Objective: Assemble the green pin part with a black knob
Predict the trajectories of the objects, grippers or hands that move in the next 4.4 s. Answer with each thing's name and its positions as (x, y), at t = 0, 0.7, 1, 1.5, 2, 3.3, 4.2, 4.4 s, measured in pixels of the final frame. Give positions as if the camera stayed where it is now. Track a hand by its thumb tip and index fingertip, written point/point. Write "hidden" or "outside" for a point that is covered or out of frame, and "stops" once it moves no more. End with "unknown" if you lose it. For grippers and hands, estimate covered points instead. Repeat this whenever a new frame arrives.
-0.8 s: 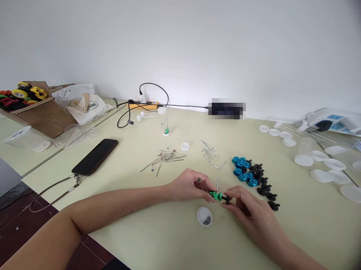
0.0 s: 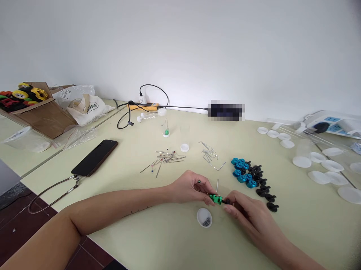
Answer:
green pin part with black knob: (216, 199) (217, 200) (216, 198) (216, 195) (216, 191) (217, 193) (219, 189) (219, 191)
left hand: (215, 210)/(215, 197) (213, 213)/(216, 198) (214, 209)/(215, 197) (216, 206)/(214, 194) (217, 200)/(214, 190) (217, 203)/(215, 192) (220, 196)/(216, 188) (219, 196)/(217, 189)
right hand: (225, 205)/(228, 210) (226, 207)/(228, 210) (223, 205)/(227, 208) (224, 198)/(231, 209) (223, 197)/(224, 197) (223, 199)/(221, 200) (228, 191)/(230, 205) (227, 195)/(226, 200)

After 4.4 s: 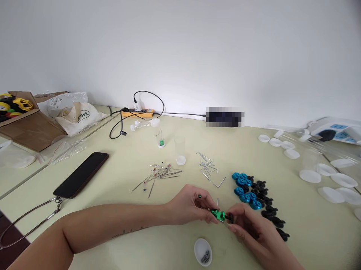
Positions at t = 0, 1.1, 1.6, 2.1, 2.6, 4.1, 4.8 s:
green pin part with black knob: (219, 215) (220, 220) (221, 221) (223, 225) (221, 219) stops
left hand: (218, 226)/(217, 213) (219, 229)/(218, 220) (220, 231)/(219, 220) (222, 237)/(225, 224) (223, 230)/(223, 219) stops
right hand: (229, 222)/(227, 225) (229, 227)/(232, 231) (230, 229)/(232, 229) (235, 229)/(245, 248) (233, 232)/(230, 220) (232, 227)/(226, 218) (231, 228)/(225, 223)

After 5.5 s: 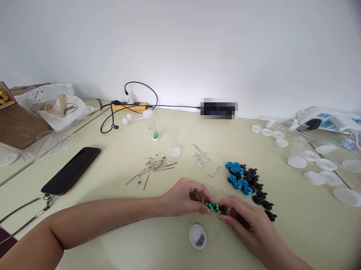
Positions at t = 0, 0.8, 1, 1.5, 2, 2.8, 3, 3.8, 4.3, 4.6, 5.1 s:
green pin part with black knob: (213, 207) (216, 203) (216, 202) (215, 203) (215, 203) (215, 204) (215, 205) (215, 201) (213, 200) stops
black smartphone with lanyard: (72, 171) (72, 171) (72, 171) (71, 164) (75, 165) (77, 170) stops
left hand: (214, 217)/(214, 206) (85, 181)/(64, 166) (81, 175)/(51, 163) (78, 176)/(51, 155) (82, 175)/(60, 159) (209, 226)/(212, 189) (214, 218)/(215, 195) (218, 211)/(217, 201) (217, 210)/(216, 199) stops
right hand: (223, 214)/(218, 210) (223, 213)/(219, 205) (224, 214)/(219, 204) (223, 215)/(219, 203) (224, 217)/(221, 204) (226, 213)/(220, 207) (225, 211)/(219, 208) (228, 207)/(218, 194) (238, 204)/(222, 194) (238, 203)/(222, 200) (240, 202)/(223, 196)

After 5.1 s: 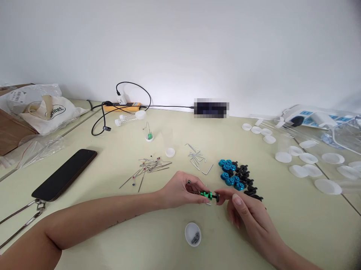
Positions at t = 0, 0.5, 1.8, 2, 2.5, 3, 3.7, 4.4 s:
right hand: (232, 198)/(216, 193) (240, 198)/(219, 192) (224, 220)/(214, 204) (223, 220)/(214, 204) (224, 219)/(215, 205) (224, 217)/(215, 203) (232, 210)/(220, 199) (224, 207)/(218, 199)

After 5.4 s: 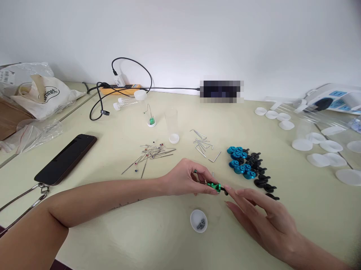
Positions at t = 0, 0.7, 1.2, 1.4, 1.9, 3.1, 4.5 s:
right hand: (237, 203)/(230, 192) (238, 201)/(233, 195) stops

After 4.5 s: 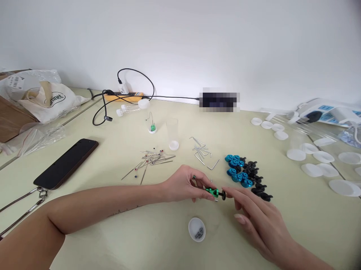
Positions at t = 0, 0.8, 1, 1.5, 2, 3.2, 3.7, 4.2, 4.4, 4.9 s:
green pin part with black knob: (214, 192) (214, 193) (214, 192) (214, 192) (214, 192) (216, 198) stops
left hand: (217, 202)/(217, 191) (217, 200)/(217, 191) (217, 201)/(217, 191) (218, 200)/(217, 190) (218, 200)/(217, 190) (218, 209)/(217, 198) stops
right hand: (239, 214)/(226, 190) (238, 211)/(226, 189) (238, 212)/(225, 189) (238, 211)/(225, 188) (236, 210)/(225, 188) (229, 204)/(224, 199) (228, 206)/(225, 202) (228, 204)/(225, 201) (228, 205)/(225, 192) (229, 204)/(224, 200)

